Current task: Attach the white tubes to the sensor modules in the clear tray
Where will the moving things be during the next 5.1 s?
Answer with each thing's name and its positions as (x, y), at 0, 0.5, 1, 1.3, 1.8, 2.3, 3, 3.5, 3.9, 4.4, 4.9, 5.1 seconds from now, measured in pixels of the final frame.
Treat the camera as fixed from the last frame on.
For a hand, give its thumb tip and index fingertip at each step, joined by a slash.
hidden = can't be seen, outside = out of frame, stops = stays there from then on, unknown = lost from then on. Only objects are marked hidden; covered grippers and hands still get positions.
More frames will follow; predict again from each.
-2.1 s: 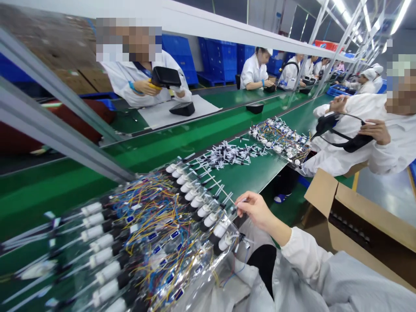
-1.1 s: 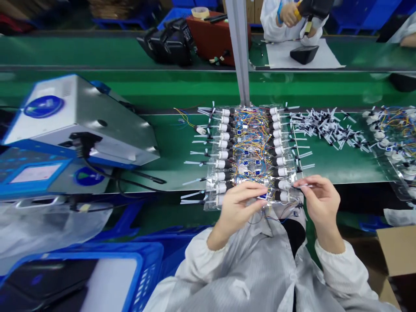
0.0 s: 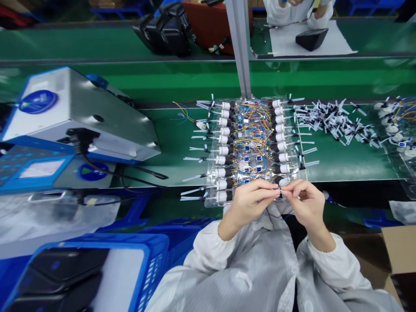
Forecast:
white cylindrical sensor module with wires: (285, 169) (285, 169) (285, 169) (285, 169) (285, 169) (285, 169) (299, 163) (372, 166) outside (288, 168) (287, 171) (284, 173)
left hand: (277, 197)/(282, 195) (274, 202)/(279, 198) (276, 203)/(280, 196) (276, 204)/(281, 195) (274, 200)/(276, 183) (249, 202)/(253, 189) (296, 231)/(301, 209) (302, 194)/(295, 165) (253, 164)/(252, 164) (137, 186)/(149, 175) (273, 177)/(273, 168) (284, 182)/(285, 165)
right hand: (283, 192)/(293, 198) (279, 197)/(288, 201) (282, 197)/(295, 205) (282, 199)/(298, 209) (284, 191)/(298, 200) (287, 191)/(290, 190) (336, 156)/(343, 157) unknown

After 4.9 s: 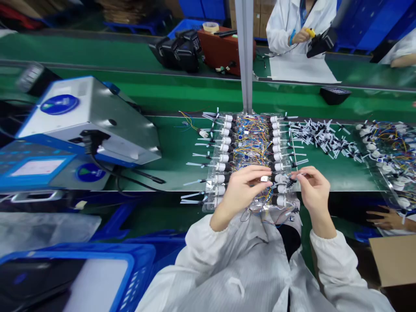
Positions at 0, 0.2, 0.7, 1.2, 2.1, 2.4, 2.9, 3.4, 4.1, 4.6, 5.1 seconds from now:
white cylindrical sensor module with wires: (279, 166) (279, 166) (279, 166) (279, 166) (279, 166) (279, 166) (279, 166) (279, 166) (276, 167) (299, 161) (340, 150)
left hand: (269, 182)/(270, 174) (279, 187)/(280, 173) (276, 184)/(276, 178) (275, 183)/(278, 179) (272, 186)/(276, 182) (273, 186)/(276, 183) (270, 186)/(276, 184) (252, 192)/(249, 169) (242, 188)/(247, 183) (276, 185)/(278, 156) (174, 139)/(182, 138)
right hand: (297, 175)/(300, 173) (284, 180)/(285, 179) (281, 183)/(280, 183) (279, 182)/(287, 187) (279, 183)/(287, 187) (279, 183)/(289, 191) (276, 186)/(287, 196) (287, 173)/(295, 175) (298, 162)/(301, 161) unknown

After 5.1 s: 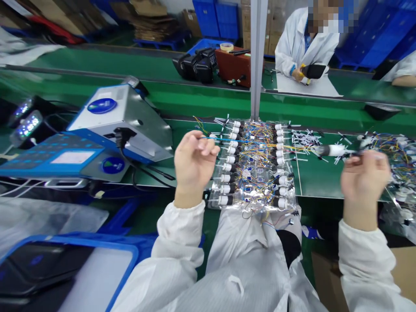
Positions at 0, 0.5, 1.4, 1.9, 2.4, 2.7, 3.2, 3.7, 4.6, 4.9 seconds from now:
white cylindrical sensor module with wires: (334, 151) (282, 168) (283, 170) (283, 170) (283, 170) (282, 168) (279, 167) stops
left hand: (197, 136)/(201, 136) (182, 151)/(201, 157) (242, 137)/(252, 142) (241, 141)/(248, 138) (270, 168)/(267, 170) (276, 162)/(278, 157) (275, 163)/(275, 157) (275, 164)/(275, 159) (275, 166)/(277, 164) (275, 166)/(277, 163)

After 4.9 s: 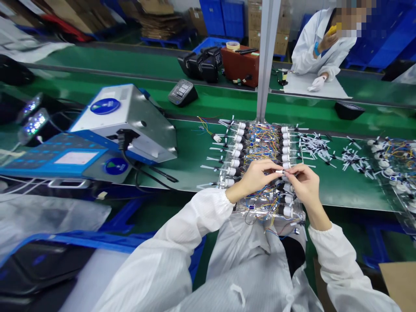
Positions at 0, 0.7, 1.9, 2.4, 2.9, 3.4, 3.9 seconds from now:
white cylindrical sensor module with wires: (287, 166) hidden (287, 168) (363, 177) outside (295, 170) (292, 168)
left hand: (282, 174)/(283, 170) (281, 176)/(283, 167) (283, 196)/(292, 180) (291, 171)/(292, 150) (253, 121)/(253, 128) (214, 126)/(221, 132) (290, 153)/(285, 163)
right hand: (286, 173)/(288, 173) (285, 173)/(286, 167) (305, 165)/(308, 164) outside outside (307, 166)/(311, 164) (286, 159)/(288, 159)

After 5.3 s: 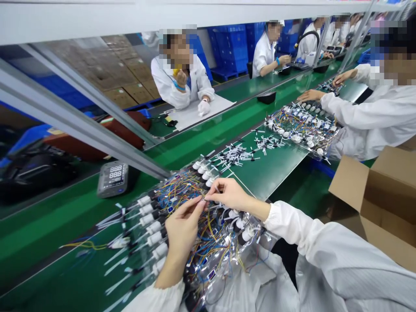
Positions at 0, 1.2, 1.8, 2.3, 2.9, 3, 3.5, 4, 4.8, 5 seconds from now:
white cylindrical sensor module with wires: (211, 181) (211, 181) (211, 181) (211, 181) (214, 187) (212, 189) (241, 128) (226, 154) (205, 188) (209, 189)
left hand: (204, 201)/(200, 197) (202, 203)/(202, 196) (205, 202)/(199, 194) (186, 204)/(184, 192) (184, 228)/(190, 214) (183, 218)/(190, 208) (206, 195)/(207, 189) (56, 260)/(59, 249) outside (79, 185)/(82, 180)
right hand: (201, 200)/(211, 195) (198, 201)/(210, 194) (201, 201)/(212, 192) (212, 190)/(215, 186) (225, 176)/(228, 171) (221, 176)/(225, 173) (272, 110)/(276, 115) (248, 133)/(254, 136) (223, 171)/(228, 167) (222, 173)/(227, 168)

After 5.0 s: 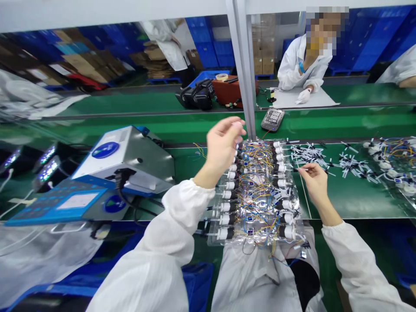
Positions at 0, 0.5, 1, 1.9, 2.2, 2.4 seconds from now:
left hand: (242, 123)/(239, 120) (276, 167)/(276, 161) (277, 171)/(276, 165) (277, 173)/(277, 168) stops
right hand: (299, 168)/(304, 167) (294, 165)/(297, 164) (279, 169)/(281, 167) (279, 169)/(284, 169) (279, 169)/(287, 171) (279, 169)/(289, 173)

